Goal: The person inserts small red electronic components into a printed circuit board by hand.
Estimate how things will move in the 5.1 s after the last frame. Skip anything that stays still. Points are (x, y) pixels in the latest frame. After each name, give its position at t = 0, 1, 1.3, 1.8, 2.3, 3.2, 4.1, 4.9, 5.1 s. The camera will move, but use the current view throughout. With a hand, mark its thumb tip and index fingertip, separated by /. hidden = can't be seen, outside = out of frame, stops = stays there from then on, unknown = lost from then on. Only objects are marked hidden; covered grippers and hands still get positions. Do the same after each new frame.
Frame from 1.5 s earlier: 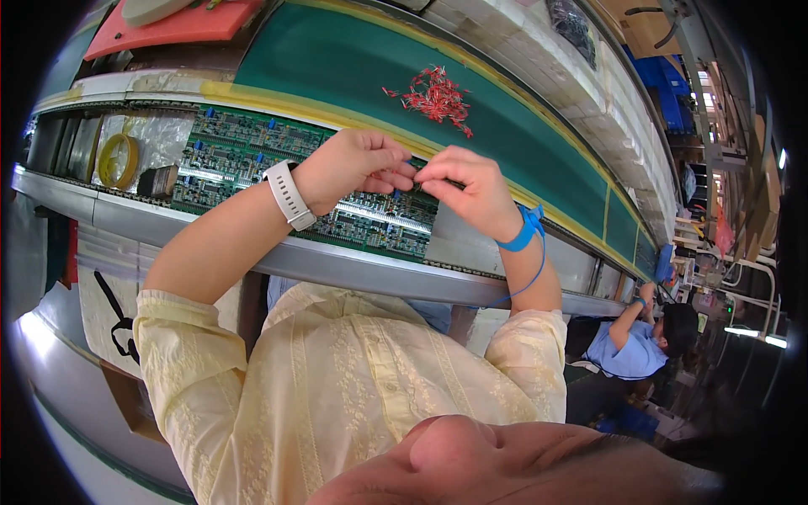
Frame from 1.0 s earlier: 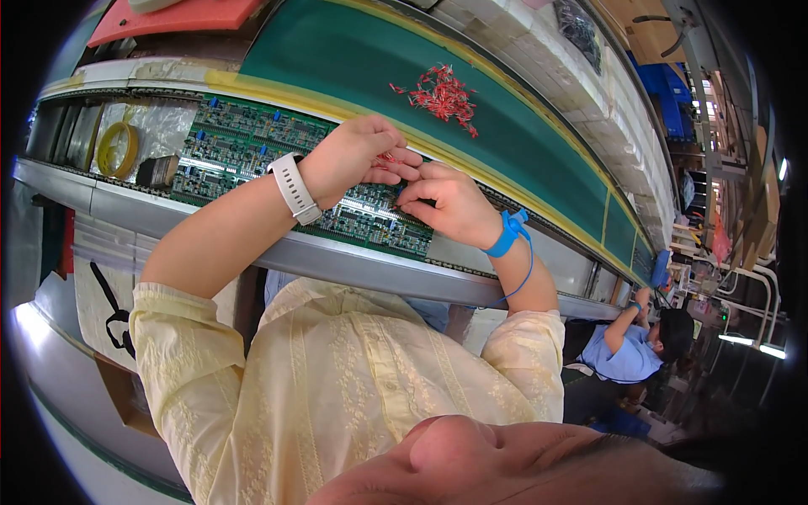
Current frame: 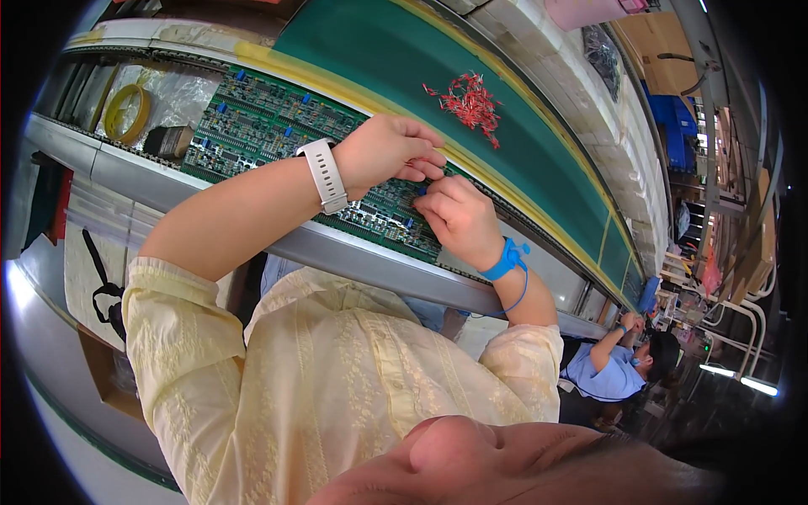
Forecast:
small red component: hidden hidden hidden hidden hidden (446, 185) (404, 236) stops
left hand: (432, 144)/(440, 146) (434, 144)/(434, 144) (437, 150)/(439, 151) (435, 153)/(439, 142) (437, 201)/(442, 161) (445, 186)/(437, 192) (440, 143)/(445, 148) (443, 149)/(441, 153) (442, 152)/(440, 154)
right hand: (426, 210)/(421, 206) (432, 215)/(425, 207) (431, 214)/(426, 207) (433, 218)/(424, 207) (443, 193)/(432, 177) (451, 188)/(450, 180) (414, 241)/(412, 234) stops

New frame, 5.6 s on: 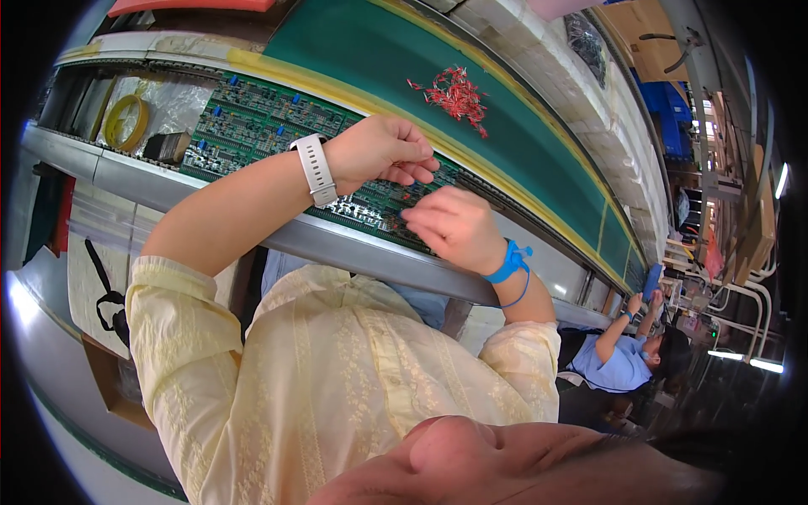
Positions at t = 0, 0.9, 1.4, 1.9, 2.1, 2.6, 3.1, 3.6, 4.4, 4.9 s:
green circuit board panel: (256, 136) (256, 136) (256, 136) (256, 136) (256, 136) (256, 136) (256, 136) (274, 150) (329, 164) (329, 164)
green circuit board panel: (385, 191) (385, 191) (385, 191) (385, 191) (385, 191) (385, 191) (385, 191) (406, 182) (441, 209) (441, 209)
handful of small red components: hidden hidden hidden hidden (405, 164) (406, 165) (399, 143) (361, 64) (413, 155) (408, 173)
small red component: hidden (441, 184) (399, 225) (397, 226) (397, 226) (398, 227) hidden hidden hidden hidden
right hand: (416, 223)/(414, 217) (445, 190)/(448, 182) (410, 232)/(408, 228) (409, 232)/(407, 227) (408, 230)/(406, 226) (415, 233)/(409, 228) (417, 244)/(404, 230) (322, 217)/(307, 167) (441, 167)/(443, 153) (436, 174)/(440, 168)

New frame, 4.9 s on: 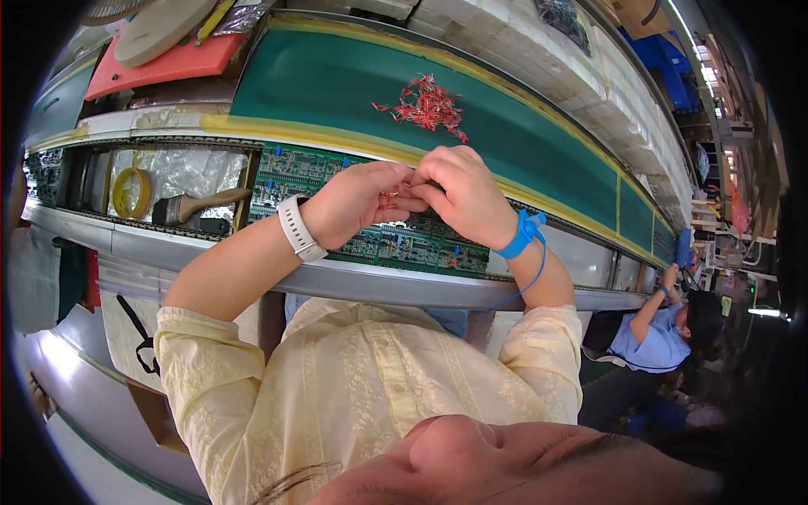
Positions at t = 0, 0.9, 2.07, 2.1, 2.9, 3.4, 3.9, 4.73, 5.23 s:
small red component: hidden (421, 175) (404, 186) (404, 186) (411, 188) (412, 188) hidden hidden hidden
left hand: (399, 163)/(420, 182) (392, 155)/(399, 160) (392, 160)/(398, 161) (393, 160)/(399, 161) (399, 163)/(401, 158) (400, 163)/(405, 162) (403, 179)/(407, 157) (400, 178)/(403, 161) (396, 173)/(402, 161)
right hand: (420, 191)/(422, 185) (432, 176)/(430, 170) (415, 192)/(413, 187) (415, 192)/(413, 187) (417, 191)/(419, 187) (423, 192)/(418, 190) (430, 196)/(420, 186) (427, 188)/(425, 182) (422, 190)/(419, 188)

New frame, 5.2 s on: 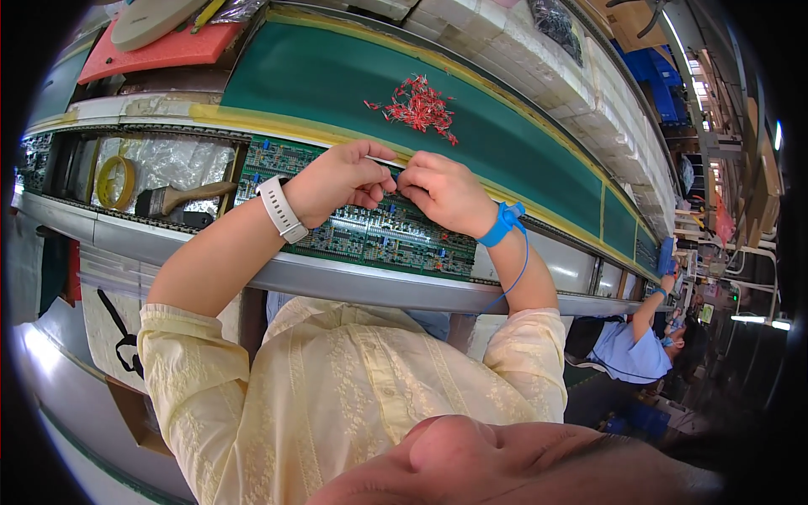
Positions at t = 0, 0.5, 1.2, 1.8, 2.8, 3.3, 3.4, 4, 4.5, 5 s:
small red component: hidden hidden hidden hidden hidden hidden hidden (408, 168) (399, 172) (395, 217)
right hand: (410, 190)/(407, 188) (407, 190)/(406, 187) (407, 191)/(403, 185) (416, 203)/(401, 192) (392, 203)/(390, 192) (397, 198)/(399, 194) (400, 197)/(403, 193) (414, 177)/(411, 165) (404, 178)/(405, 171) (404, 221)/(403, 219)

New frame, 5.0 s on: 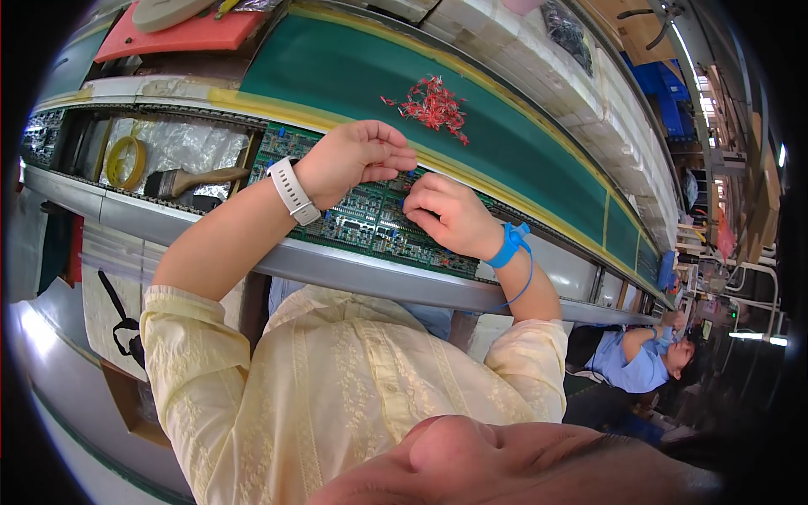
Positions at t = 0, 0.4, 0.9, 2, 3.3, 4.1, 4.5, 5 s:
left hand: (392, 146)/(402, 143) (392, 141)/(405, 137) (396, 144)/(401, 146) (399, 152)/(405, 150) (400, 162)/(407, 156) stops

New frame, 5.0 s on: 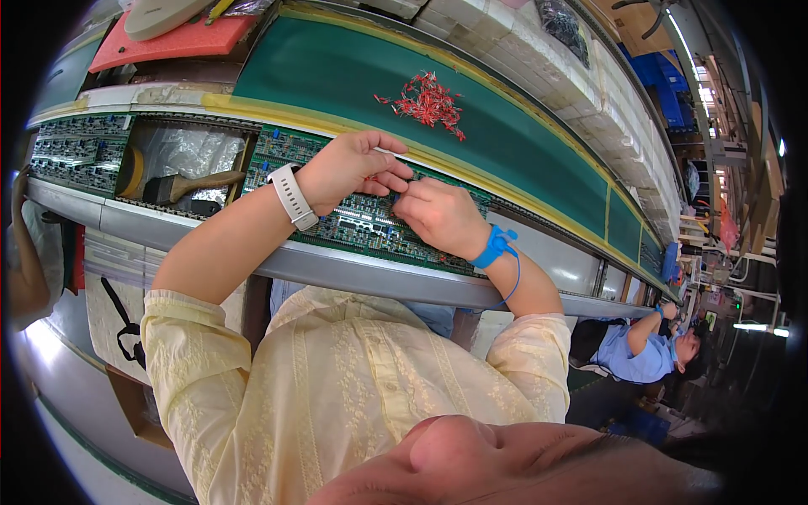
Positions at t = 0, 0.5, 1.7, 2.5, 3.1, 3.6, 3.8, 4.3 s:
small red component: hidden hidden (416, 177) (385, 243) (381, 242) (381, 243) (382, 243) hidden
left hand: (392, 157)/(403, 153) (391, 149)/(405, 147) (409, 175)/(411, 178) (394, 155)/(403, 154) (397, 158)/(404, 155) (398, 159)/(405, 156) (398, 158)/(405, 155) (388, 127)/(414, 163)
right hand: (402, 215)/(402, 213) (409, 204)/(409, 196) (424, 181)/(423, 173) (395, 246)/(395, 243) (394, 246)/(389, 242) (396, 246)/(392, 243) (397, 248)/(393, 245) (397, 233)/(394, 226)

